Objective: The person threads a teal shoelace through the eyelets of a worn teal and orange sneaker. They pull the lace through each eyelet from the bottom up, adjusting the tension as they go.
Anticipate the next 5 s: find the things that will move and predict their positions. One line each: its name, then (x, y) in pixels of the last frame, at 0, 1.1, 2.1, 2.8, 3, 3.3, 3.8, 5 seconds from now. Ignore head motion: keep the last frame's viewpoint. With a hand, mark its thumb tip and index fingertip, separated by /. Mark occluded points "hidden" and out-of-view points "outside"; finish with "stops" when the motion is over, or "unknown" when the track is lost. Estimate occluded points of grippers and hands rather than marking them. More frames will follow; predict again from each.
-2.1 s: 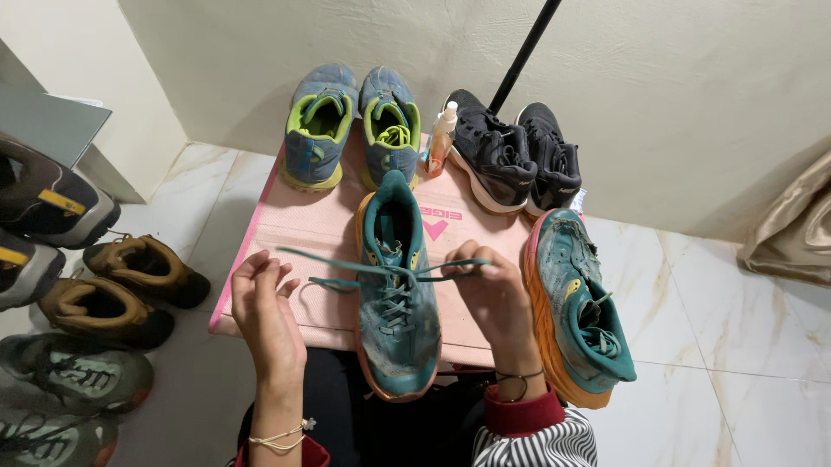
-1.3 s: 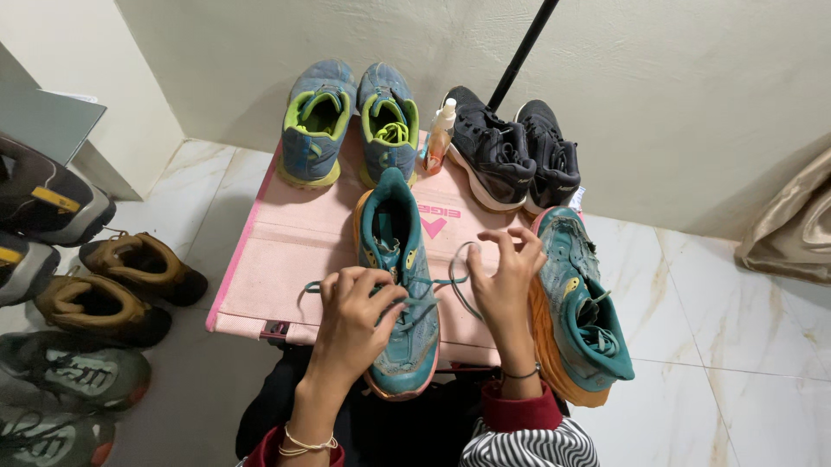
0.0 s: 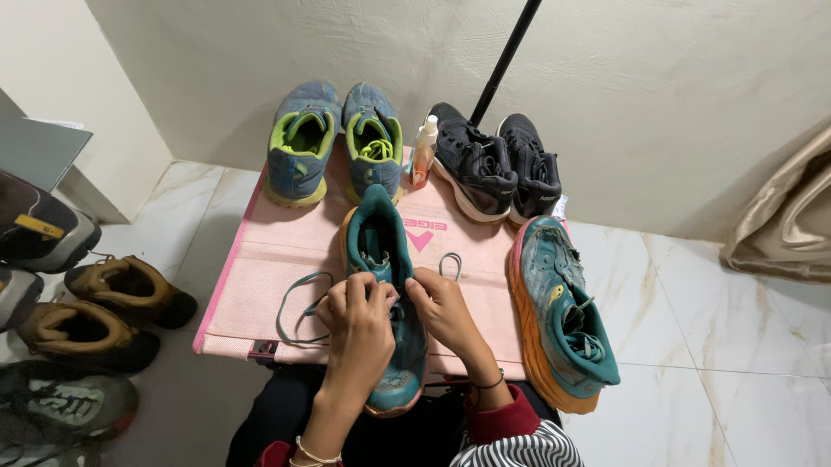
teal and orange sneaker: (386, 301) (397, 306) (402, 304) (399, 308) (401, 308) (399, 308) stops
teal shoelace: (387, 292) (403, 314) (410, 310) (398, 313) (409, 312) (406, 314) (397, 304) (395, 306)
left hand: (391, 299)/(392, 301) (405, 301)/(393, 300) (407, 302)/(400, 296) (342, 285)/(354, 293) (399, 302)/(394, 297) (403, 304)/(400, 304) (349, 292)/(360, 289) (370, 288)/(375, 297)

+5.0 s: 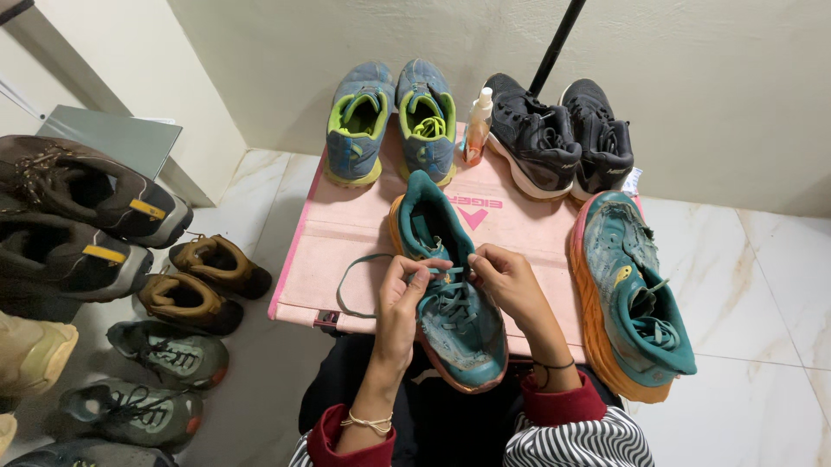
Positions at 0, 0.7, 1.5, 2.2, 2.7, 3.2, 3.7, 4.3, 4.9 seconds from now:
teal and orange sneaker: (448, 284) (444, 271) (437, 272) stops
teal shoelace: (449, 283) (439, 279) (445, 277) (431, 282) (458, 267) (445, 270) (440, 278) stops
left hand: (425, 264)/(430, 274) (389, 260)/(376, 258) (424, 276)/(431, 268) (393, 268)/(400, 259) (421, 270)/(413, 283) (423, 274)/(416, 275) (397, 261)/(377, 257) (414, 267)/(410, 281) (409, 267)/(407, 283)
right hand: (470, 258)/(466, 270) (478, 247)/(469, 256) (484, 258)/(499, 231) (433, 301)/(443, 279) (552, 243)/(563, 216) (454, 252)/(455, 248) (449, 275)/(448, 265) (444, 289)/(445, 286) (446, 282)/(444, 281)

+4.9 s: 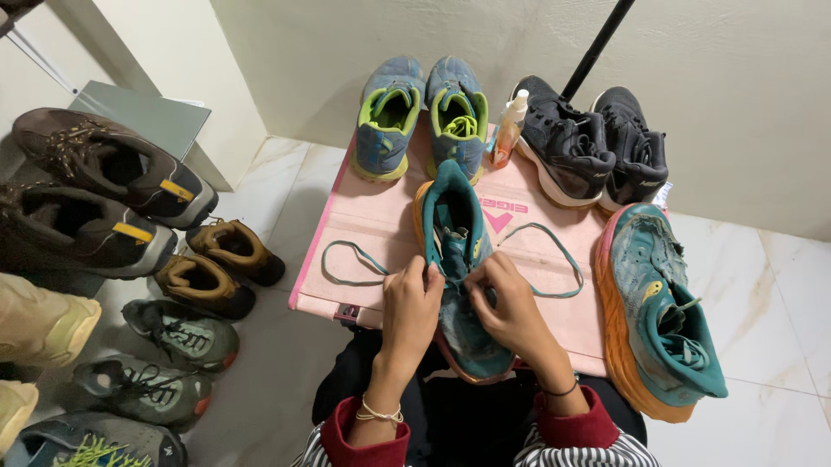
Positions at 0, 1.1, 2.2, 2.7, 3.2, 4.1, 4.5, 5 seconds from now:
right hand: (471, 283)/(470, 283) (467, 286)/(457, 270) (507, 267)/(505, 263) (473, 277)/(471, 276) (464, 289)/(458, 273) (467, 294)/(461, 280) (477, 284)/(487, 287) (463, 294)/(471, 296)

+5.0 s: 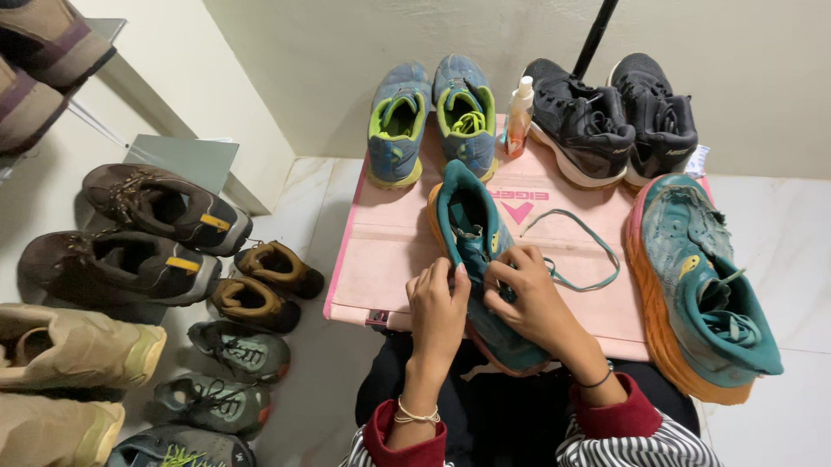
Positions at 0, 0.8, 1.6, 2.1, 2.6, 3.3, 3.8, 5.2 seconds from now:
teal shoelace: (483, 272) (484, 269) (485, 272) (492, 274) (491, 275) (490, 275) (490, 277) (500, 277)
left hand: (462, 268)/(458, 275) (465, 271)/(461, 283) (464, 271)/(458, 285) (466, 269)/(462, 277) (463, 267)/(459, 278) (464, 267)/(460, 278) (464, 266)/(462, 278) (496, 287)/(490, 283)
right hand: (485, 289)/(492, 291) (493, 286)/(477, 257) (490, 290)/(481, 276) (503, 282)/(514, 286) (503, 283)/(508, 283) (501, 282)/(508, 281) (494, 284)/(497, 281) (514, 265)/(510, 258)

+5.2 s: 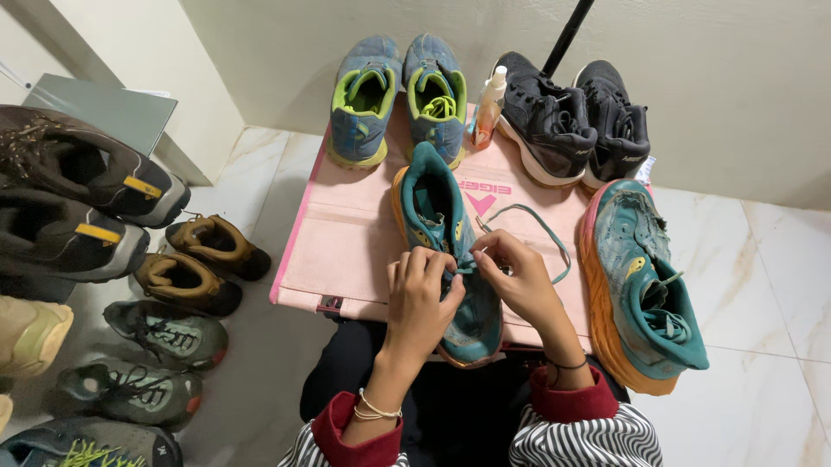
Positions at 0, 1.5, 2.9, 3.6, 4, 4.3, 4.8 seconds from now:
teal shoelace: (461, 267) (421, 270) (447, 275) (450, 280) (447, 275) (453, 279) (445, 272)
left hand: (457, 277)/(451, 272) (339, 248)/(313, 238) (446, 262)/(443, 276) (451, 265)/(445, 280) (437, 257)/(424, 274) (458, 269)/(439, 271) (428, 254)/(419, 260)
right hand: (476, 256)/(472, 249) (448, 286)/(454, 242) (462, 254)/(463, 266) (460, 255)/(467, 267) (472, 252)/(476, 266) stops

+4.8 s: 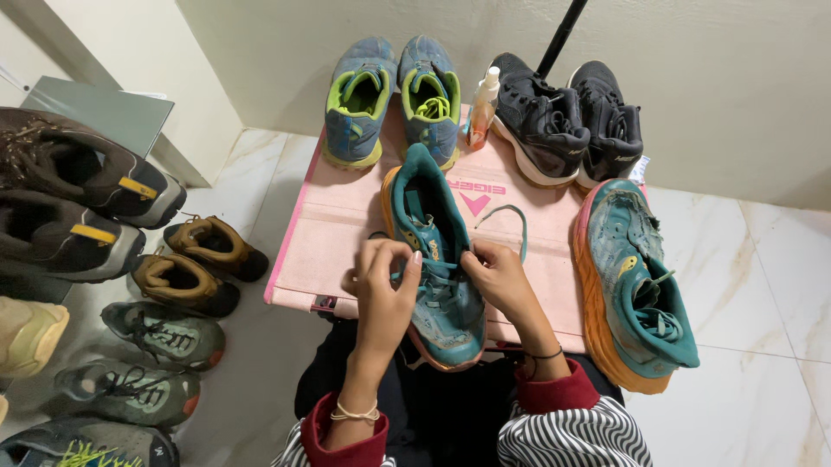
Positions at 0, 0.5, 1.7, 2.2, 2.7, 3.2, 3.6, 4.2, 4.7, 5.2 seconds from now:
left hand: (420, 254)/(412, 260) (443, 266)/(439, 269) (433, 258)/(438, 275) (445, 261)/(430, 257) (435, 260)/(440, 274) (370, 252)/(377, 249) (417, 256)/(418, 235) (434, 263)/(429, 269) (432, 264)/(430, 254) (450, 263)/(435, 273)

